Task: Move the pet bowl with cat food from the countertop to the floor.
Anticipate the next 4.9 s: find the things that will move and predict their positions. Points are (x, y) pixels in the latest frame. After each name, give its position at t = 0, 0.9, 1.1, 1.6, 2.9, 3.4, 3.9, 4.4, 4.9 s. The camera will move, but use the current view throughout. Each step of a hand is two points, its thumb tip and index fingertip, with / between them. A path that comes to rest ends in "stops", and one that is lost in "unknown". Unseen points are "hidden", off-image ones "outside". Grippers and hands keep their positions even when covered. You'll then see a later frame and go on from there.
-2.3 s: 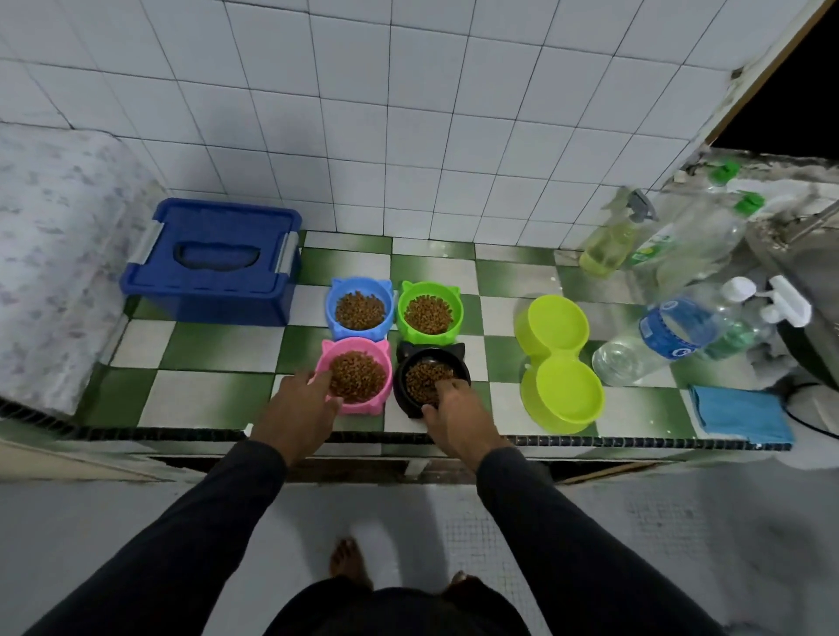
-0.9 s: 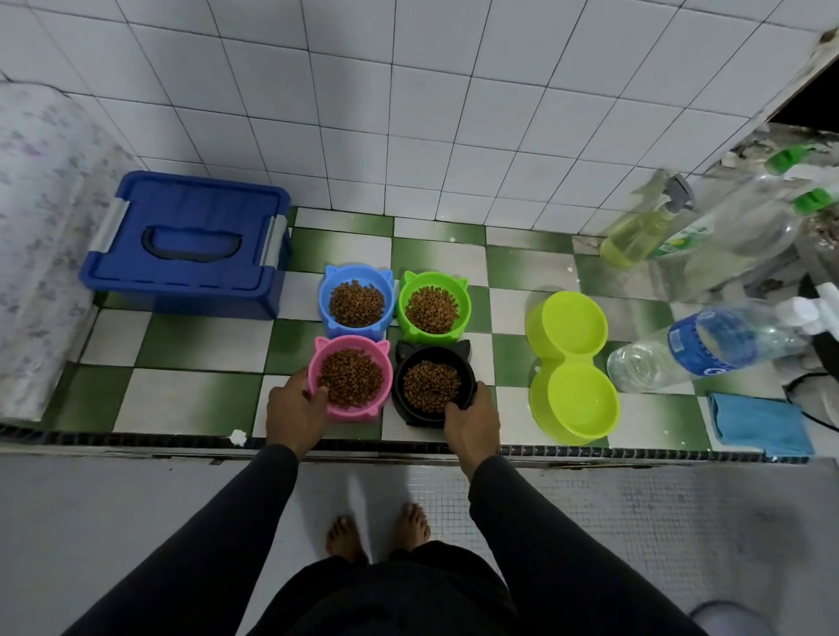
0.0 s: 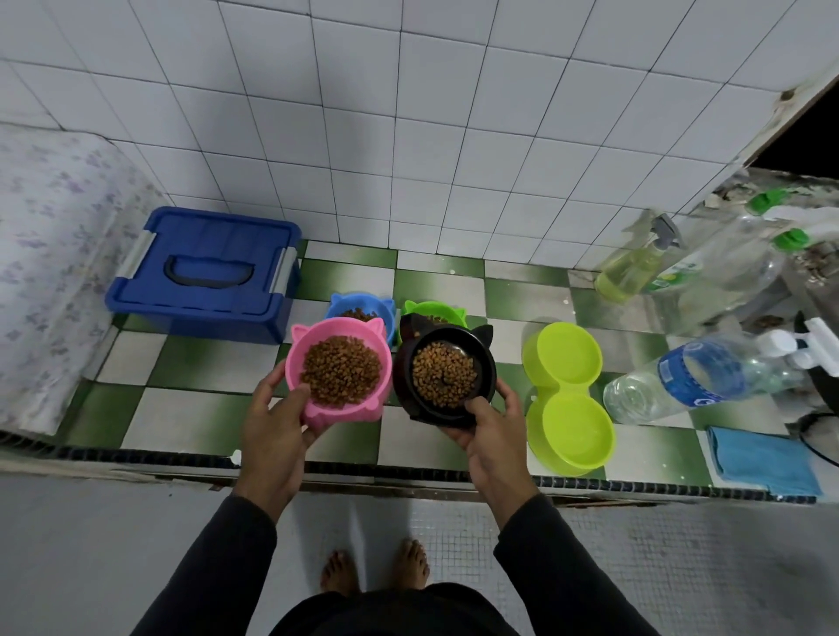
pink cat-ear pet bowl: (340, 370) (295, 371) (246, 381) outside outside hidden hidden outside outside
black cat-ear pet bowl: (444, 372) (410, 349) (367, 343) (118, 338) outside outside outside outside outside
left hand: (309, 390)/(296, 359) (262, 393)/(244, 360) (209, 408)/(186, 374) outside unknown
right hand: (466, 405)/(486, 376) (436, 377)/(453, 345) (395, 365)/(415, 332) (163, 358)/(192, 317) outside outside outside outside outside

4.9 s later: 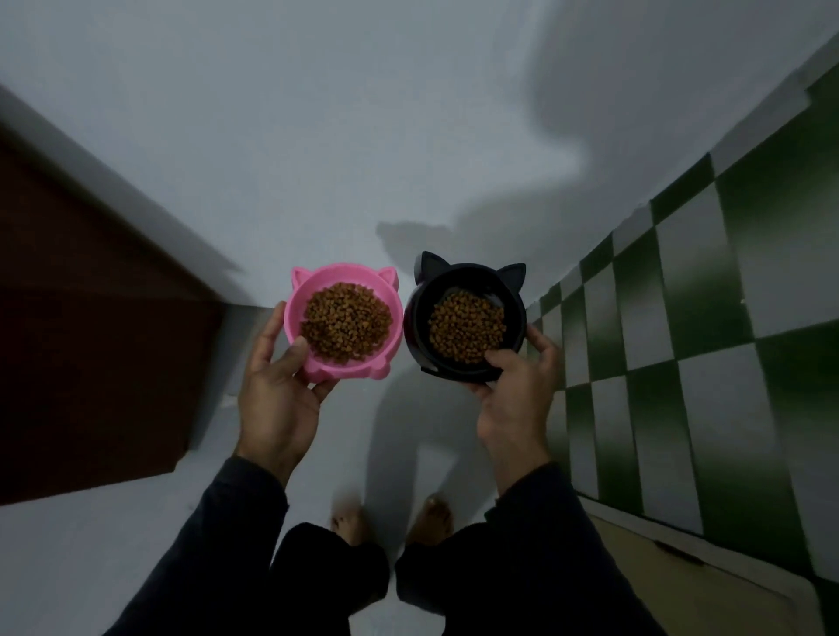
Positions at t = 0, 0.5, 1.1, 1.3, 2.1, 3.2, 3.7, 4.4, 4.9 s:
pink cat-ear pet bowl: (345, 321) (376, 349) (375, 353) (374, 353) (373, 361) stops
black cat-ear pet bowl: (465, 321) (443, 352) (434, 359) (434, 361) stops
left hand: (305, 348)/(288, 306) (358, 364)/(346, 341) (362, 365)/(352, 347) (362, 363)/(353, 347) (361, 367)/(358, 353) (362, 368)/(358, 362) (374, 380)/(366, 381) (373, 416)/(366, 396) (378, 411)/(364, 371)
right hand: (483, 361)/(521, 322) (454, 371)/(475, 352) (439, 374)/(455, 361) (441, 375)/(456, 362) (444, 371)/(442, 371) (451, 374)/(451, 373) (436, 388)/(451, 373) (442, 420)/(450, 418) (497, 415)/(503, 384)

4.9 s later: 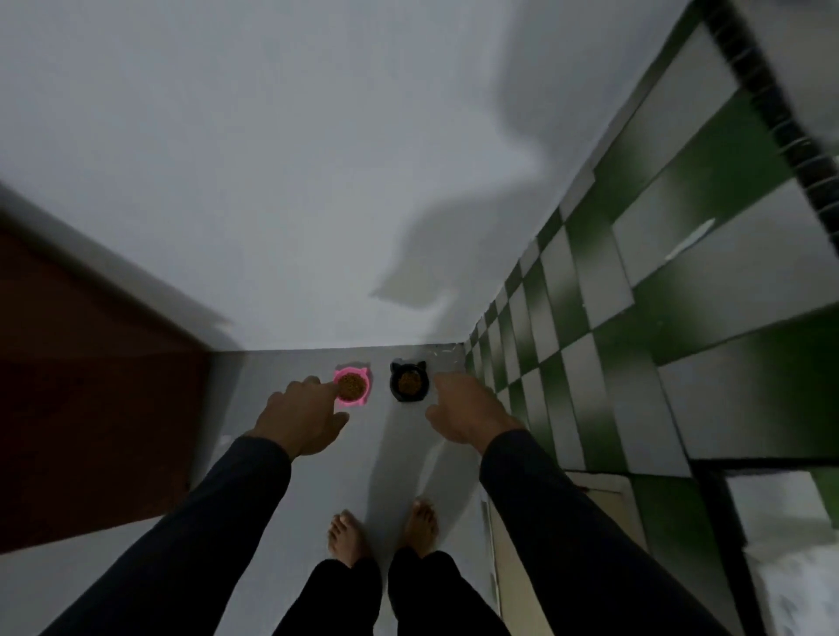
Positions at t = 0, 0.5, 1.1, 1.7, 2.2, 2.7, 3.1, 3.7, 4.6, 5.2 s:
left hand: (348, 411)/(336, 386) (367, 341)/(353, 303) (436, 338)/(442, 277) outside/(666, 618) unknown
right hand: (431, 403)/(436, 383) (476, 341)/(487, 313) (588, 405)/(594, 398) outside unknown

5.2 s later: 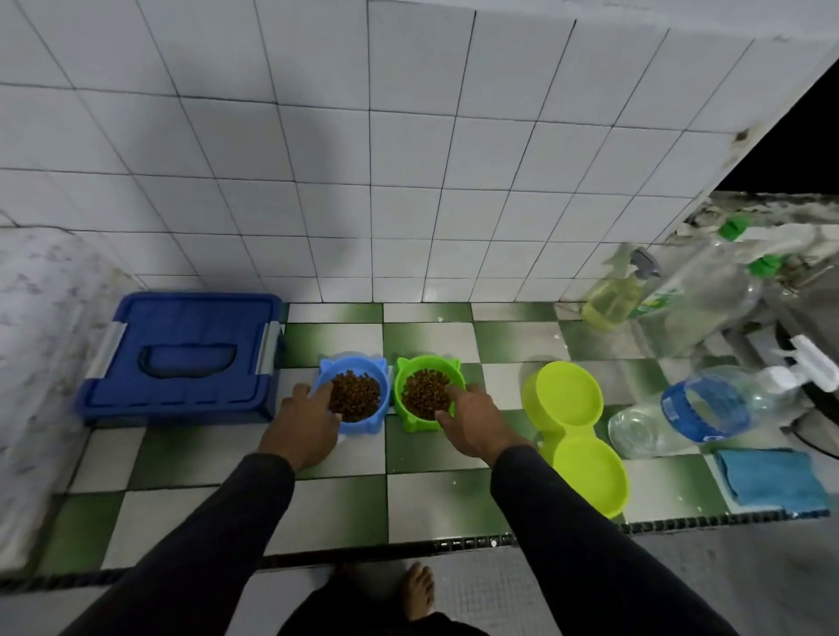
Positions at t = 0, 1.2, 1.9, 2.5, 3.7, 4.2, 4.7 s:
blue cat-ear pet bowl: (354, 395) (352, 395) (352, 395) (352, 387) (339, 331) (307, 317) (183, 357)
green cat-ear pet bowl: (429, 392) (428, 392) (428, 390) (429, 385) (438, 327) (418, 296) (319, 293)
left hand: (334, 414)/(330, 388) (330, 409)/(322, 401) (327, 405)/(327, 388) (331, 399)/(321, 378) (312, 338)/(301, 317) (272, 329)/(251, 313) (130, 385)/(98, 372)
right hand: (439, 409)/(449, 390) (446, 408)/(466, 374) (454, 406)/(463, 391) (456, 397)/(455, 380) (474, 336)/(477, 311) (457, 299)/(457, 268) (359, 287)/(348, 253)

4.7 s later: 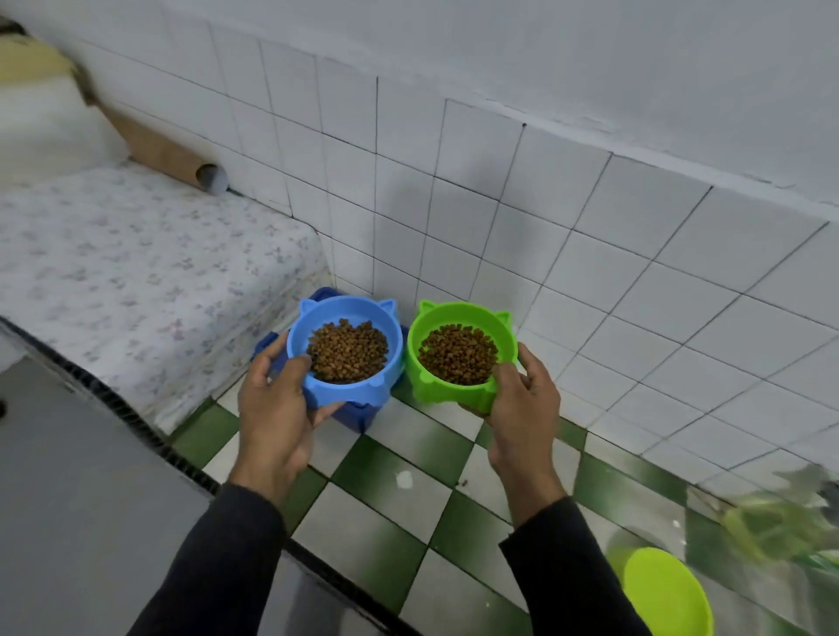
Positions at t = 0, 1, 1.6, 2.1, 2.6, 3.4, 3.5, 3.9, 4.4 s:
blue cat-ear pet bowl: (346, 351) outside outside outside outside outside outside outside outside
green cat-ear pet bowl: (460, 354) outside outside outside outside outside outside outside outside
left hand: (308, 353)/(295, 334) outside outside outside outside outside outside outside outside
right hand: (496, 366)/(501, 334) outside outside outside outside outside outside outside outside

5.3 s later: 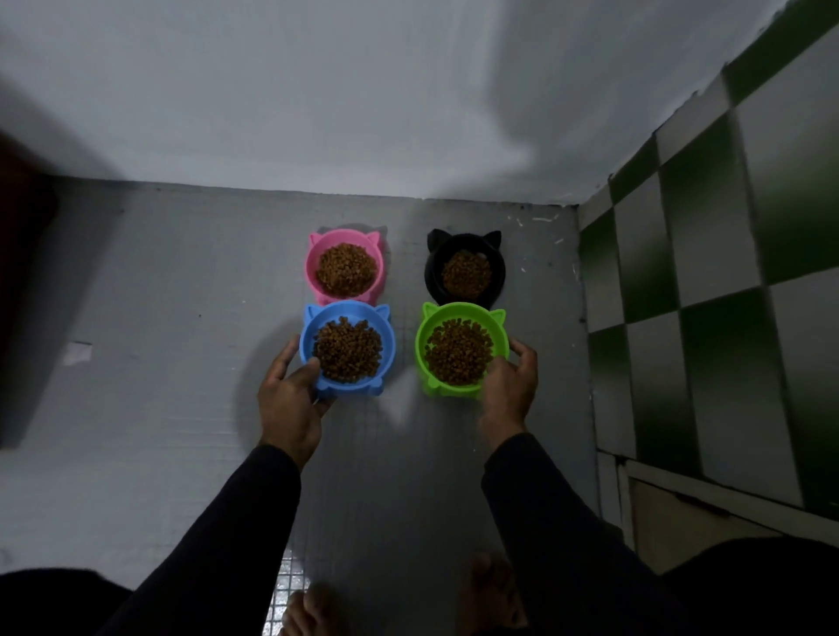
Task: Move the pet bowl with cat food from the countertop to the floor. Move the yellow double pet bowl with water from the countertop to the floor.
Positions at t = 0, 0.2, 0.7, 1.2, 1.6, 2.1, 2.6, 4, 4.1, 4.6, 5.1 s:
blue cat-ear pet bowl: (347, 348) (345, 358) (343, 368) (342, 376) (344, 380) (332, 389) (332, 389) (332, 389) (332, 389) (332, 389) hidden
green cat-ear pet bowl: (461, 349) (458, 360) (462, 367) (469, 372) stops
left hand: (320, 361)/(303, 337) (318, 373)/(298, 349) (313, 383)/(300, 362) (308, 386)/(310, 366) (309, 383)/(306, 371) (321, 394)/(285, 375) (329, 452)/(308, 419) unknown
right hand: (495, 366)/(503, 339) (490, 376)/(498, 349) (490, 377)/(502, 355) (499, 384)/(500, 365) (506, 387)/(501, 369) (489, 393)/(523, 370) (476, 461)/(483, 415) unknown

